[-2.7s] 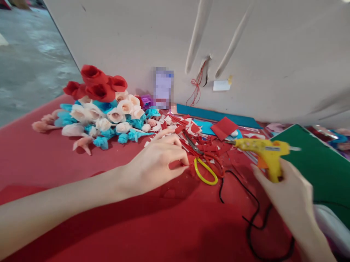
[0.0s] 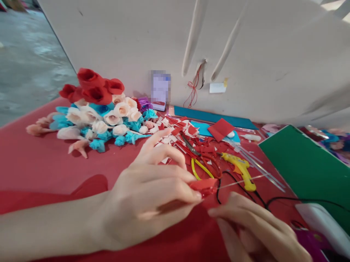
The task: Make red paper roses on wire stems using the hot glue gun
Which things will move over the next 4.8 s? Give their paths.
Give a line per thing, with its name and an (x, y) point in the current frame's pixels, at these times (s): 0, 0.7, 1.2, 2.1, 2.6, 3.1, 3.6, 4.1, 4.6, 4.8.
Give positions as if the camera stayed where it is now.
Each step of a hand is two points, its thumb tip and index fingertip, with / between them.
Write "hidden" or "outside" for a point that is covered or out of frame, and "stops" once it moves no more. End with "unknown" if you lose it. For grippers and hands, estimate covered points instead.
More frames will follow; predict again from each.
red paper rosebud on wire stem: (203, 188) (207, 196) (206, 199) (205, 190) (204, 190) (204, 199) (205, 201) (207, 199) (206, 186) (205, 186)
left hand: (192, 192)/(195, 201) (200, 205)/(197, 207) (195, 202)/(196, 211) (186, 193)/(192, 205) (186, 193)/(192, 204) (190, 197)/(191, 211) (192, 198)/(185, 217) (191, 195)/(191, 213) (200, 195)/(208, 190) (199, 197)/(207, 194)
right hand: (223, 214)/(215, 216) (206, 202)/(209, 193) (208, 202)/(209, 195) (203, 224)/(215, 242) (215, 203)/(210, 198) (213, 204)/(206, 199) (218, 207)/(205, 201) (212, 203)/(205, 198) (205, 194)/(202, 196) (203, 194)/(200, 194)

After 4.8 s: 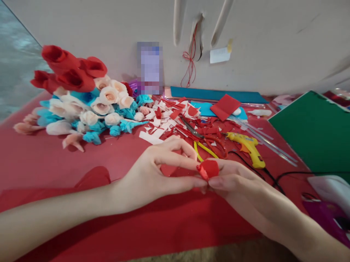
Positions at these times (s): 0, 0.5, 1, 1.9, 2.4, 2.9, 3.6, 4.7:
red paper rosebud on wire stem: (208, 170) (204, 162) (201, 157) (202, 157) (203, 161) (203, 162) (201, 156) (198, 153)
left hand: (202, 182)/(211, 179) (197, 171)/(205, 171) (198, 170)/(200, 166) (198, 169)/(197, 167) (203, 173)/(201, 174) (202, 173)/(196, 174) (200, 166)/(193, 164) (199, 167)/(190, 164)
right hand: (206, 179)/(202, 179) (212, 171)/(201, 167) (236, 166)/(225, 159) (227, 172)/(218, 171) (224, 176)/(210, 169) (261, 139)/(256, 142) (238, 163)/(236, 177) (219, 169)/(232, 184)

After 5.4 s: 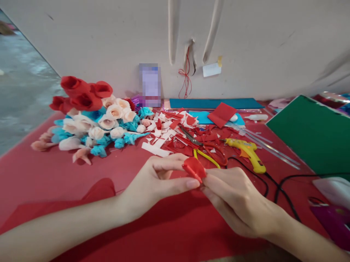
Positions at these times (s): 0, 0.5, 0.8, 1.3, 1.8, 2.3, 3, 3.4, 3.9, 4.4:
red paper rosebud on wire stem: (195, 169) (193, 173) (193, 173) (192, 171) (190, 176) (194, 175) (198, 176) (200, 178) (195, 182) (187, 186)
left hand: (200, 184)/(206, 183) (203, 182)/(202, 184) (201, 182)/(198, 189) (202, 185)/(197, 184) (203, 191)/(197, 192) (203, 192)/(199, 186) (203, 191)/(199, 194) (201, 191)/(203, 191) (200, 194)/(207, 190) (199, 198)/(202, 189)
right hand: (207, 190)/(216, 206) (204, 194)/(215, 208) (204, 194)/(212, 208) (204, 192)/(215, 213) (205, 198)/(211, 213) (204, 193)/(211, 210) (205, 190)/(199, 206) (204, 192)/(206, 214) (208, 196)/(219, 219) (206, 197)/(219, 215)

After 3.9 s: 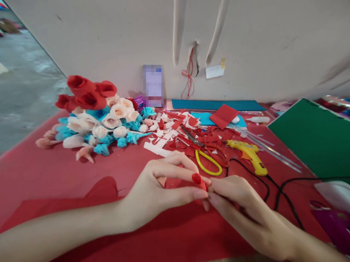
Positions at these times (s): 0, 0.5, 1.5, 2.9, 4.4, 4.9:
red paper rosebud on wire stem: (199, 182) (190, 186) (192, 186) (186, 181) (169, 141) (169, 141)
left hand: (205, 194)/(212, 190) (203, 198)/(205, 189) (197, 191)/(200, 194) (190, 180)/(197, 181) (175, 145)/(176, 143) (176, 146)/(177, 143)
right hand: (212, 196)/(223, 219) (209, 198)/(222, 215) (211, 193)/(211, 210) (208, 180)/(196, 172) (216, 151)/(209, 147) (214, 159)/(207, 146)

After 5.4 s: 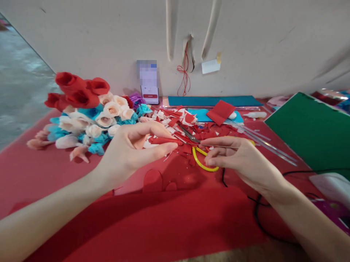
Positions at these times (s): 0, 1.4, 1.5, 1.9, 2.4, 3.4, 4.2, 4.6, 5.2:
right hand: (206, 161)/(202, 144) (205, 161)/(204, 156) (204, 160)/(204, 156) (207, 149)/(207, 150) (210, 141)/(210, 142) (209, 140)/(206, 139) (207, 144)/(198, 142) (204, 151)/(200, 144) (206, 142)/(203, 146)

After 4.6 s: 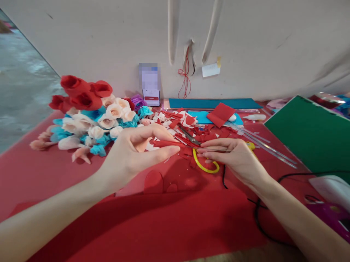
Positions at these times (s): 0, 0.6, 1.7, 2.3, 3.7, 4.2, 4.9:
red paper rosebud on wire stem: (166, 144) (165, 144) (165, 144) (165, 143) (169, 145) (175, 152) (183, 161)
left hand: (174, 149)/(176, 144) (173, 149)/(175, 145) (174, 150)/(174, 145) (173, 148)/(173, 144) (176, 149)/(176, 148) (184, 155)/(182, 159) (190, 167)/(187, 168)
right hand: (205, 153)/(201, 146) (206, 144)/(203, 148) (210, 149)/(205, 147) (213, 138)/(209, 147) (204, 145)/(216, 167) (197, 159)/(195, 145) (196, 172)/(199, 167)

